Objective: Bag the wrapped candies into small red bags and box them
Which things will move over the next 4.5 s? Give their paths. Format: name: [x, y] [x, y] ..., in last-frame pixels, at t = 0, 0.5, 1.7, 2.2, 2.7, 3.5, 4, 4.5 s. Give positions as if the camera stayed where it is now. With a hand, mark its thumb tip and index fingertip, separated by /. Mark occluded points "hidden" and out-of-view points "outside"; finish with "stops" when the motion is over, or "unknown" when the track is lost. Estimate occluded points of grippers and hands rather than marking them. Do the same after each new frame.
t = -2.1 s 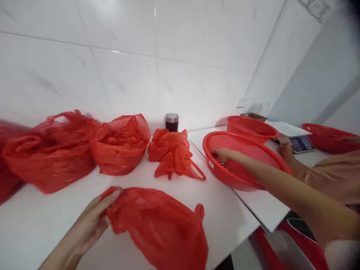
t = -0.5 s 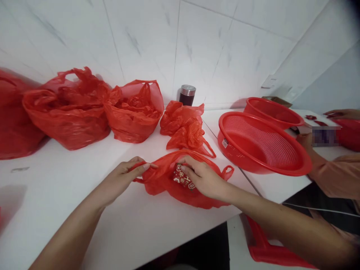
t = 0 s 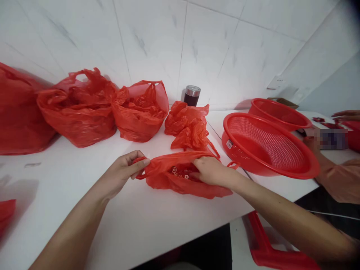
small red plastic bag: [183, 175] [187, 178] [179, 169] [187, 169] [187, 170] [185, 169] [189, 169] [188, 169]
red and gold wrapped candies: [181, 174] [182, 176] [178, 173] [189, 170] stops
red and white wrapped candy: hidden hidden hidden hidden [243, 134] [204, 172] stops
left hand: [150, 161]/[146, 167] [168, 180]/[165, 164] [151, 157]/[145, 170] [151, 161]/[151, 164] [154, 161]/[150, 165] [152, 158]/[157, 154] [153, 158]/[158, 150] [153, 156]/[158, 149]
right hand: [190, 171]/[191, 169] [195, 181]/[188, 167] [194, 182]/[191, 181] [243, 148]/[238, 136] [240, 142]/[237, 137] [203, 149]/[200, 144] unknown

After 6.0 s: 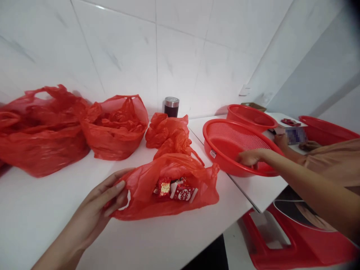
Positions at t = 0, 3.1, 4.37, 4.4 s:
small red plastic bag: [168, 189] [108, 209] [112, 242] [112, 244]

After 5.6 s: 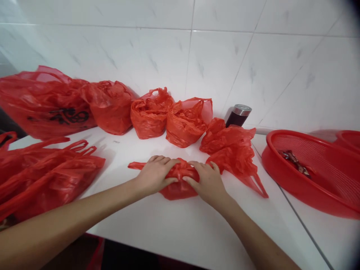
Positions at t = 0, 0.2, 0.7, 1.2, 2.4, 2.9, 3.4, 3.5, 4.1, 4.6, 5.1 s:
small red plastic bag: [180, 182] [179, 181] [183, 178] [183, 176] [179, 189] [150, 209] outside outside outside hidden hidden
left hand: [179, 180]/[180, 163] [180, 179]/[177, 167] [182, 169]/[176, 165] [182, 165]/[173, 165] [163, 179]/[169, 165] [144, 201]/[141, 196] outside outside outside unknown
right hand: [187, 175]/[190, 164] [191, 173]/[189, 168] [200, 171]/[193, 165] [202, 169]/[198, 168] unknown

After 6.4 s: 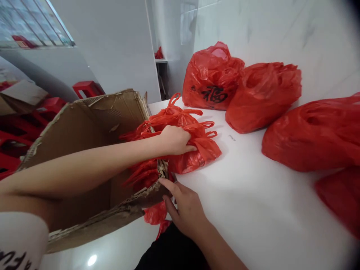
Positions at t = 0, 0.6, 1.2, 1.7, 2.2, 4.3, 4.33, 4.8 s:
tied red candy bag: [194, 154] [117, 150] [149, 188] [149, 185] [146, 181] [146, 181] [146, 181] hidden
tied red candy bag: [194, 131] [194, 131] [194, 131] [194, 131] [185, 137] [121, 196] [121, 196] hidden
left hand: [197, 145]/[185, 142] [120, 137]/[125, 140] [152, 184]/[153, 182] [156, 176]/[157, 174] [181, 126]/[178, 124] [144, 116]/[142, 115] [144, 116]/[142, 115] [173, 113]/[174, 111]

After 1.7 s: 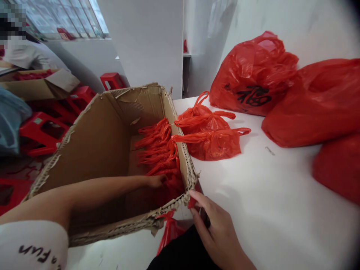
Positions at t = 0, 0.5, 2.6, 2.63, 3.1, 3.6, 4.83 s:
tied red candy bag: [214, 145] [217, 143] [148, 204] [148, 204] hidden hidden hidden
tied red candy bag: [206, 124] [206, 124] [206, 124] [206, 124] [212, 122] [147, 179] [151, 191]
left hand: [174, 178]/[175, 175] [216, 130]/[211, 127] [173, 114]/[170, 112] [173, 114]/[170, 112] [210, 115]/[209, 111] [143, 174]/[142, 172] [167, 109]/[164, 103]

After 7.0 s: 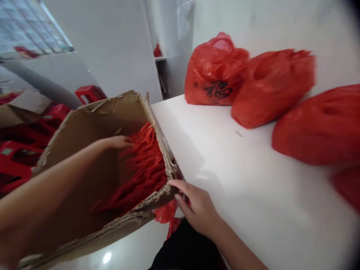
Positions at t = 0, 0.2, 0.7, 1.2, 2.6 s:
left hand: [137, 130]/[134, 131] [159, 97]/[158, 98] outside unknown

